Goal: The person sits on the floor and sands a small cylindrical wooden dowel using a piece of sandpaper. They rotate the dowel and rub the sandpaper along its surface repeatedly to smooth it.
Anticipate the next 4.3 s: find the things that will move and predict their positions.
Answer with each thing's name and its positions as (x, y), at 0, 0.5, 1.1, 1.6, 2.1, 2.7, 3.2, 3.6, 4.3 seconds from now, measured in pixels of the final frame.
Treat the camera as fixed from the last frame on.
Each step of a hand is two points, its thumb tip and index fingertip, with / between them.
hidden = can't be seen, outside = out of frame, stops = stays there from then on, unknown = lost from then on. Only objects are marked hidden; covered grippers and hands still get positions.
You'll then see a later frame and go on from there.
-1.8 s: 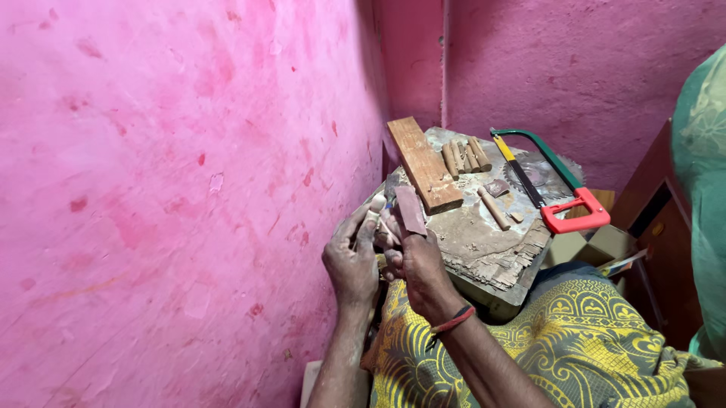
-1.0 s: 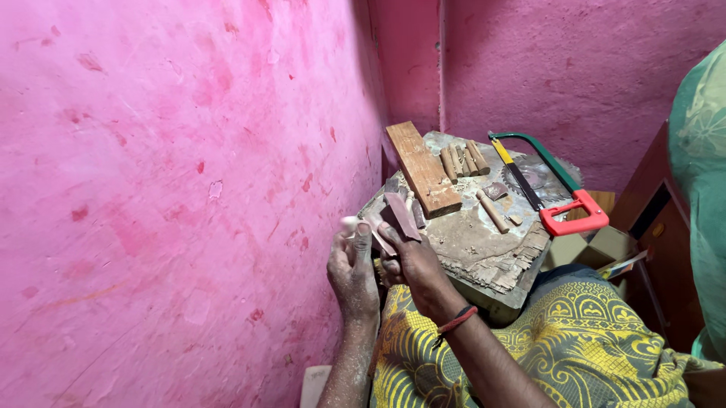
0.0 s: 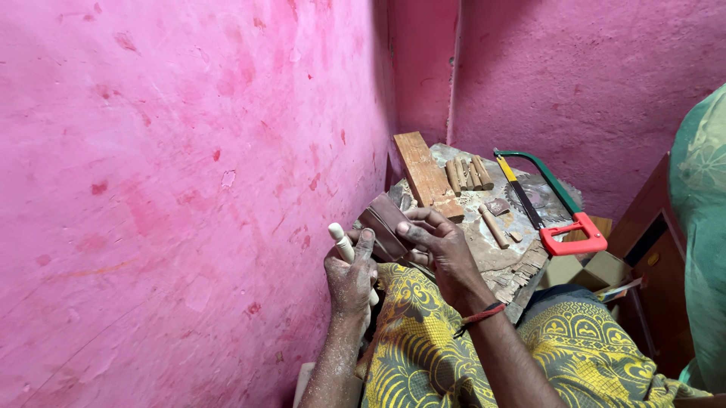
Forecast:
folded sheet of sandpaper: (385, 226) (388, 228) (378, 228) (375, 234) (376, 231) (379, 242) (382, 243) (384, 237) (372, 239)
left hand: (371, 233)/(370, 241) (370, 234)/(369, 237) (390, 236)/(374, 246) (361, 236)/(364, 246) (359, 236)/(365, 249) (373, 237)/(370, 236) (375, 236)/(368, 236) (372, 235)/(366, 241) (354, 233)/(356, 238)
right hand: (404, 227)/(405, 221) (418, 220)/(404, 223) (399, 238)/(393, 230) (392, 237)/(388, 226) (380, 250)/(379, 226) (397, 238)/(390, 222) (409, 232)/(404, 240) (398, 239)/(391, 243) (390, 243)/(388, 228)

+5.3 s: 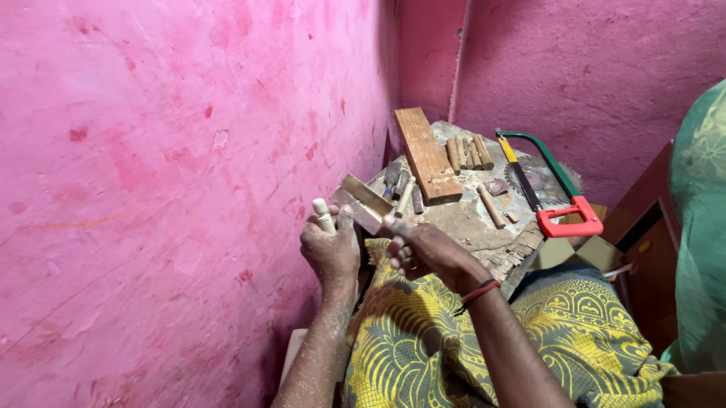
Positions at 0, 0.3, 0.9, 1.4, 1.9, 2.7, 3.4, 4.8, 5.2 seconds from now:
pale carved wooden dowel: (326, 220) (331, 223) (361, 221) (379, 202) (378, 201) (389, 207) (366, 200) (368, 218) (363, 209)
folded sheet of sandpaper: (363, 204) (375, 211) (411, 206) (413, 208) (414, 205) (418, 210) (396, 204) (396, 213) (394, 211)
left hand: (346, 209)/(341, 215) (358, 214)/(353, 217) (358, 208)/(374, 207) (380, 205)/(381, 194) (377, 206)/(376, 192) (386, 212)/(388, 194) (366, 205)/(364, 198) (367, 225)/(370, 210) (360, 217)/(360, 205)
right hand: (391, 222)/(401, 253) (387, 214)/(383, 220) (409, 205)/(409, 215) (407, 207)/(403, 217) (405, 202)/(400, 210) (404, 203)/(399, 209) (386, 203)/(386, 216) (383, 212)/(378, 221) (381, 214)/(379, 227)

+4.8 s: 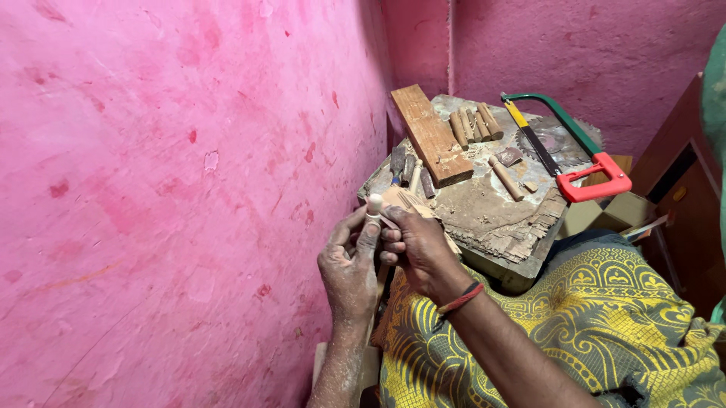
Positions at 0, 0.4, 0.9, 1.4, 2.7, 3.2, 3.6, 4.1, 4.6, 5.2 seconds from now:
pale carved wooden dowel: (372, 215) (366, 206) (360, 213) (356, 202) (322, 239) (331, 268) (316, 246) (318, 246) (318, 237) (327, 235)
folded sheet of sandpaper: (403, 205) (399, 203) (396, 205) (395, 202) (388, 214) (365, 229) (375, 222) (362, 227) (376, 230) (373, 224)
left hand: (372, 224)/(373, 206) (363, 216)/(362, 202) (359, 221)/(360, 206) (357, 208)/(355, 194) (352, 216)/(346, 215) (297, 210)/(335, 223) (352, 228)/(342, 208) (344, 222)/(339, 208) (354, 220)/(351, 218) (366, 225)/(355, 214)
right hand: (388, 206)/(384, 216) (386, 208)/(386, 222) (383, 205)/(380, 223) (385, 206)/(384, 225) (388, 258)/(383, 243) (393, 235)/(391, 233) (428, 211)/(401, 195) (393, 212)/(380, 199) (396, 205)/(387, 206) (393, 225)/(382, 205)

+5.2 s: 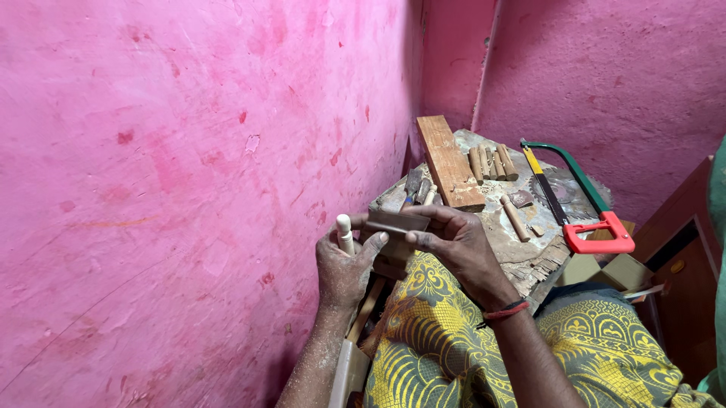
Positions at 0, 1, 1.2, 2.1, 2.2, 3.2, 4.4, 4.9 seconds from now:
folded sheet of sandpaper: (392, 235) (401, 227) (401, 232) (396, 236) (397, 237) (405, 240) (395, 237) (407, 239)
left hand: (384, 235)/(375, 223) (391, 228)/(378, 216) (384, 225)/(379, 214) (377, 233)/(369, 224) (376, 234)/(370, 223) (383, 234)/(380, 228) (376, 237)/(375, 226) (381, 236)/(375, 243)
right hand: (412, 239)/(405, 218) (427, 224)/(423, 220) (426, 227)/(422, 220) (408, 231)/(402, 217) (410, 229)/(404, 220) (426, 215)/(415, 212) (414, 231)/(407, 225) (414, 230)/(414, 216)

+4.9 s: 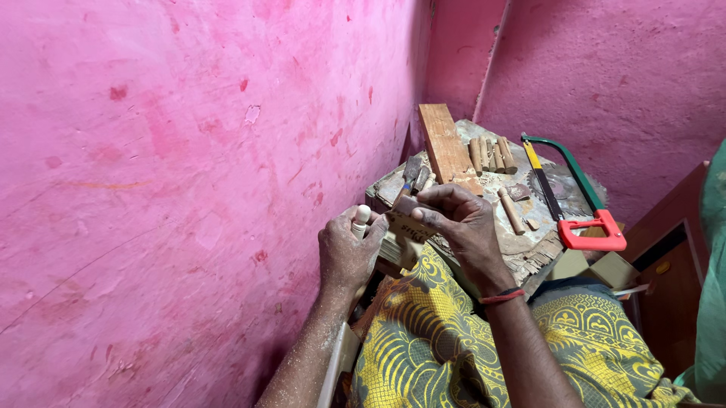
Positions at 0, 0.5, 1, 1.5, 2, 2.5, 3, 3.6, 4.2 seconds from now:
pale carved wooden dowel: (360, 223) (348, 219) (351, 219) (363, 226) (353, 219) (342, 228) (349, 226) (368, 244) (366, 244)
folded sheet of sandpaper: (411, 223) (398, 243) (405, 239) (415, 226) (403, 224) (393, 190) (369, 191) (410, 195) (440, 202)
left hand: (384, 219)/(376, 226) (379, 216)/(381, 209) (382, 217)/(384, 210) (385, 225)/(383, 217) (385, 212)/(385, 213) (370, 202)/(365, 205) (381, 211)/(371, 216) (405, 233)/(393, 235) (356, 208)/(367, 206)
right hand: (418, 215)/(419, 201) (403, 223)/(402, 213) (412, 213)/(411, 199) (426, 203)/(418, 201) (409, 212)/(401, 207) (418, 199)/(416, 196) (411, 202)/(406, 245) (418, 212)/(410, 210) (421, 200)/(420, 206)

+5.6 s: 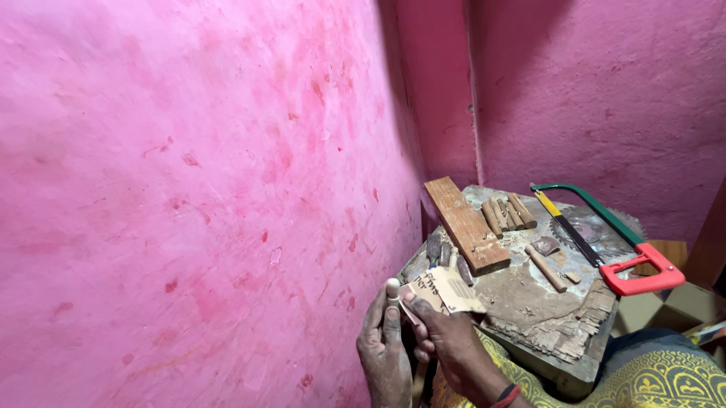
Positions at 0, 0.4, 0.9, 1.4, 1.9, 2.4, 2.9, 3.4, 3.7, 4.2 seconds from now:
pale carved wooden dowel: (392, 300) (395, 309) (394, 322) (397, 325) (395, 325) (395, 321) (374, 320) (354, 318) (357, 316) (358, 322)
folded sheet of sandpaper: (439, 291) (434, 302) (439, 321) (448, 330) (442, 328) (449, 323) (426, 317) (403, 311) (409, 312) (405, 321)
left hand: (395, 309)/(396, 286) (397, 316)/(391, 292) (394, 339)/(388, 316) (399, 338)/(396, 316) (391, 337)/(387, 313) (389, 335)/(382, 312) (369, 338)/(364, 314) (353, 332)/(346, 311) (352, 332)/(348, 311) (358, 334)/(351, 314)
right hand: (415, 299)/(417, 319) (417, 309)/(416, 330) (419, 327)/(419, 351) (426, 327)/(421, 337) (422, 318)/(415, 312) (426, 325)/(428, 319) (397, 314)/(406, 301) (379, 315)/(397, 289) (384, 318)/(396, 295) (376, 316)/(386, 300)

